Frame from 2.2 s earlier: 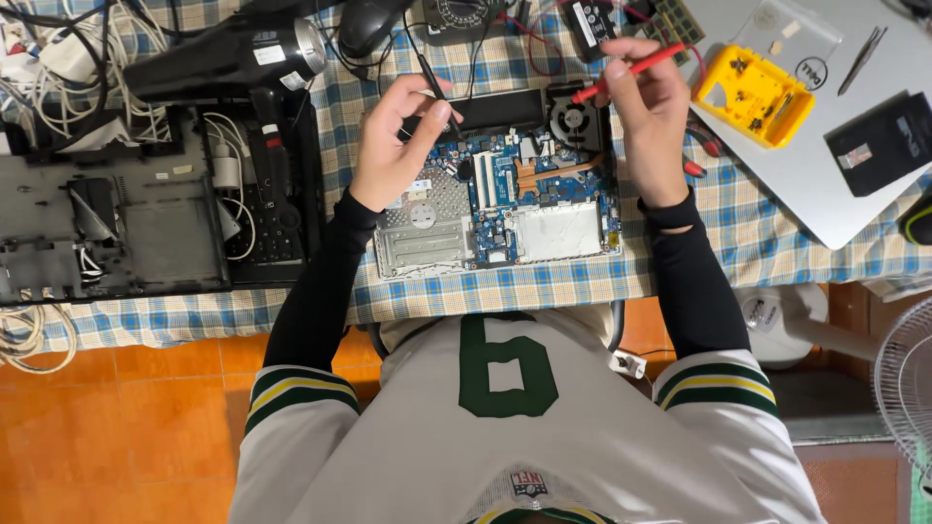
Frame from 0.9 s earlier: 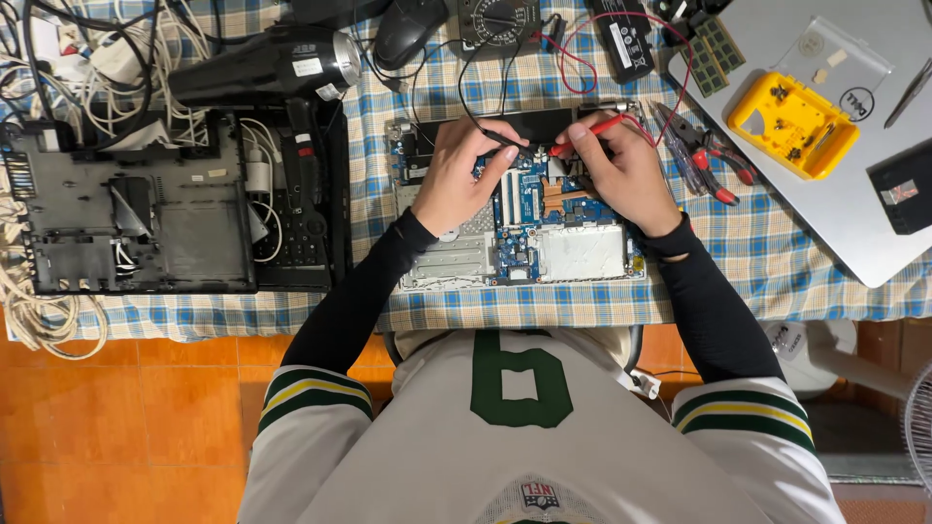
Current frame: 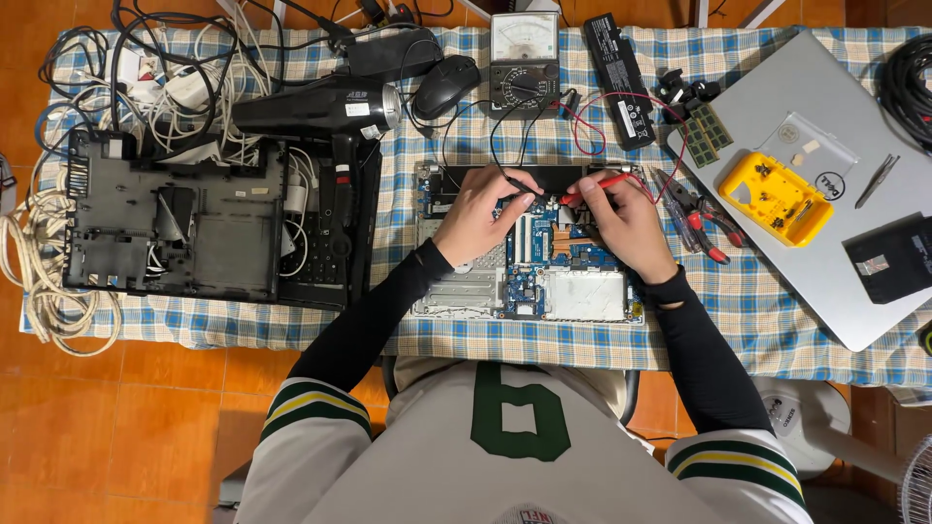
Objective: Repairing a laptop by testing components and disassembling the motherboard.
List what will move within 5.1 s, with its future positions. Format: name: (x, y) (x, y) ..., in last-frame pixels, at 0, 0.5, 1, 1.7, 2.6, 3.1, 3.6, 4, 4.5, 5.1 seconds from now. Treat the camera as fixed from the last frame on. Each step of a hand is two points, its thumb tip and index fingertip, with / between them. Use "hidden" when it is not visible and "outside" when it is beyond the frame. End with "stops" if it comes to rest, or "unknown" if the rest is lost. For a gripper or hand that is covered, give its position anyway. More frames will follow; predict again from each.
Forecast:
red multimeter probe: (596, 186) (596, 188) (594, 189) (595, 188) (597, 185) (597, 186) (595, 186) (598, 187) (629, 179) (625, 189)
black multimeter probe: (521, 186) (524, 189) (523, 189) (524, 189) (525, 186) (525, 189) (525, 192) (529, 194) (528, 196) (564, 196)
left hand: (531, 201)/(532, 194) (531, 201)/(533, 194) (530, 203)/(536, 190) (530, 204)/(539, 189) (531, 201)/(539, 185) (531, 203)/(540, 191) (531, 204)/(541, 190) (536, 207)/(544, 192) (535, 207)/(544, 190) (573, 213)/(579, 199)
right hand: (584, 185)/(573, 193) (586, 187)/(575, 190) (584, 188)/(574, 191) (585, 187)/(572, 192) (586, 184)/(575, 187) (586, 185)/(572, 189) (585, 186)/(573, 189) (588, 188)/(576, 190) (621, 172)/(607, 184) (616, 181)/(609, 199)

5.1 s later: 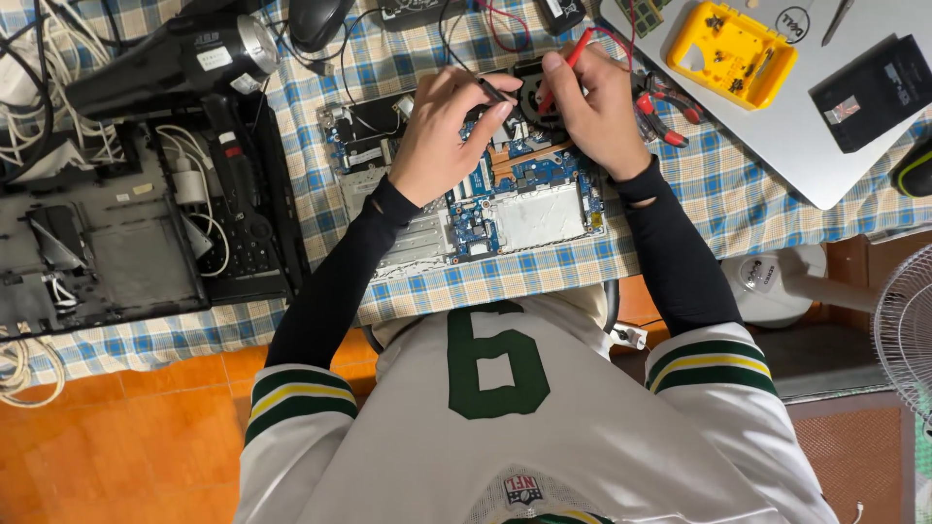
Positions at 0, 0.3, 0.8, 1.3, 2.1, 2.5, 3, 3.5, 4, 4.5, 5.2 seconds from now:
red multimeter probe: (565, 68) (554, 79) (550, 85) (527, 118) (563, 98) (589, 80) stops
black multimeter probe: (494, 93) (498, 94) (499, 100) (497, 97) (369, 65) (356, 63) stops
left hand: (507, 113)/(512, 93) (510, 112)/(515, 90) (511, 115)/(507, 99) (507, 115)/(511, 96) (374, 67)/(369, 34) (364, 66)/(360, 34) stops
right hand: (551, 60)/(549, 85) (538, 73)/(540, 95) (525, 94)/(534, 110) (513, 126)/(529, 127) (545, 92)/(541, 108) (583, 67)/(566, 89) stops

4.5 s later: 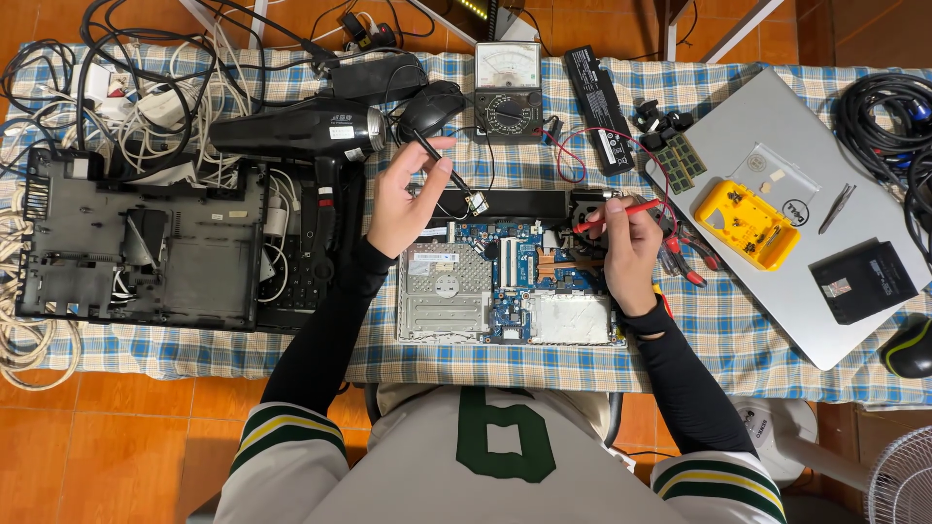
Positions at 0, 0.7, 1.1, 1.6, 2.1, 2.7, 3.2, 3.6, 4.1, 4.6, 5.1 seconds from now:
black multimeter probe: (444, 166) (443, 163) (443, 163) (443, 164) (443, 166) (443, 168) (443, 167) (414, 165) (426, 178) stops
left hand: (449, 165)/(452, 143) (448, 166)/(452, 144) (449, 165)/(452, 143) (448, 165)/(452, 144) (450, 167)/(452, 145) (447, 167)/(451, 145) (447, 169)/(451, 148) (421, 167)/(418, 127) (433, 183)/(429, 149) stops

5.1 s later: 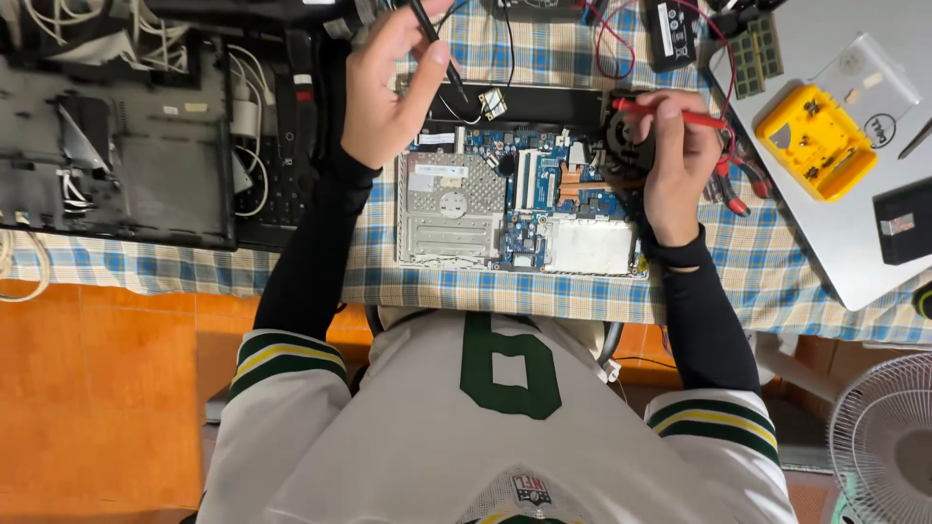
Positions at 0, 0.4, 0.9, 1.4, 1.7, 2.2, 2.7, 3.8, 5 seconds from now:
red multimeter probe: (666, 114) (629, 139) (508, 220) (458, 193) (461, 189) (459, 192) (458, 191) (459, 191) (453, 199)
black multimeter probe: (435, 44) (470, 65) (470, 72) (472, 77) (472, 81) (472, 81) (479, 80) (473, 80) (464, 63)
left hand: (443, 51)/(444, 0) (475, 92)/(487, 66) (476, 97)/(470, 87) (479, 100)/(474, 88) (480, 101)/(473, 92) (478, 99)/(471, 91) (482, 99)/(475, 90) (477, 92)/(476, 87) (472, 70)/(469, 59)
right hand: (670, 106)/(648, 109) (621, 139)/(610, 123) (497, 225)/(485, 198) (461, 236)/(438, 200) (459, 238)/(439, 199) (458, 238)/(437, 200) (456, 240)/(439, 200) (444, 216)/(444, 201) (441, 221)/(443, 204)

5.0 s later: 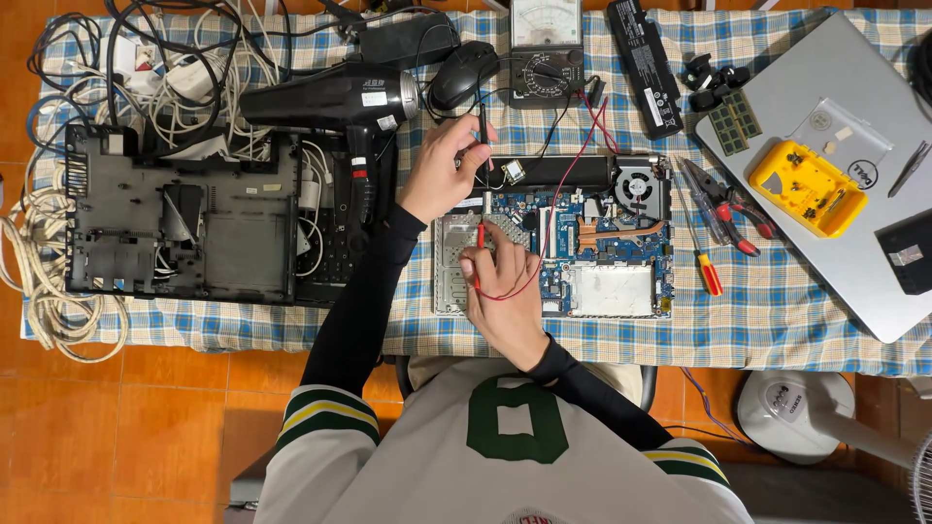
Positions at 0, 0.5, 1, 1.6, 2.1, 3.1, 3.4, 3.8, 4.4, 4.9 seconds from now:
red multimeter probe: (479, 249) (477, 251) (478, 254) (514, 274) (647, 177) (630, 169) (625, 172) (635, 165) (635, 160) (665, 141)
black multimeter probe: (485, 141) (485, 133) (487, 133) (485, 129) (479, 126) (476, 124) (476, 126) (474, 131) (467, 121) (464, 122)
left hand: (492, 146)/(489, 139) (493, 146)/(493, 136) (495, 147)/(496, 135) (494, 143)/(495, 132) (489, 138)/(494, 122) (487, 139)/(491, 125) (486, 142)/(491, 127) (482, 140)/(487, 123) (477, 132)/(482, 117) (473, 129)/(477, 112)
right hand: (469, 269)/(470, 253) (468, 271)/(467, 259) (467, 273)/(468, 261) (504, 284)/(493, 275) (634, 169)/(629, 161) (632, 171)/(628, 152) (630, 175)/(626, 156) (639, 169)/(635, 152) (641, 164)/(636, 145) (665, 150)/(667, 123)

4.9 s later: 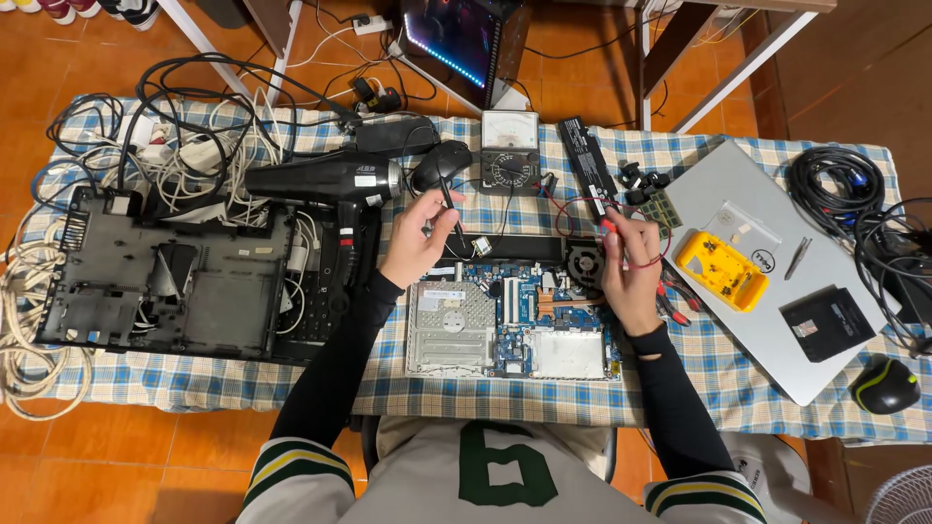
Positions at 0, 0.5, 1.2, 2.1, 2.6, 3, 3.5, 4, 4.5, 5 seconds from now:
red multimeter probe: (610, 227) (633, 218) (636, 215) (647, 227) (649, 225) (643, 229) (640, 223) (634, 222) (618, 232) (580, 245)
black multimeter probe: (450, 207) (436, 193) (420, 187) (411, 187) (416, 191) (420, 190) (425, 195) (412, 200) (434, 209) (418, 215)
left hand: (457, 213)/(460, 200) (443, 202)/(442, 167) (424, 196)/(422, 160) (413, 189)/(413, 174) (412, 192)/(409, 176) (413, 192)/(409, 180) (419, 197)/(411, 186) (421, 205)/(405, 203) (436, 216)/(421, 208) (407, 214)/(395, 201)
right hand: (611, 234)/(610, 214) (625, 227)/(629, 204) (633, 227)/(635, 218) (657, 226)/(660, 212) (662, 221)/(665, 217) (658, 223)/(655, 209) (655, 225)/(649, 216) (642, 230)/(641, 219) (637, 232)/(629, 226) (598, 242)/(584, 235)

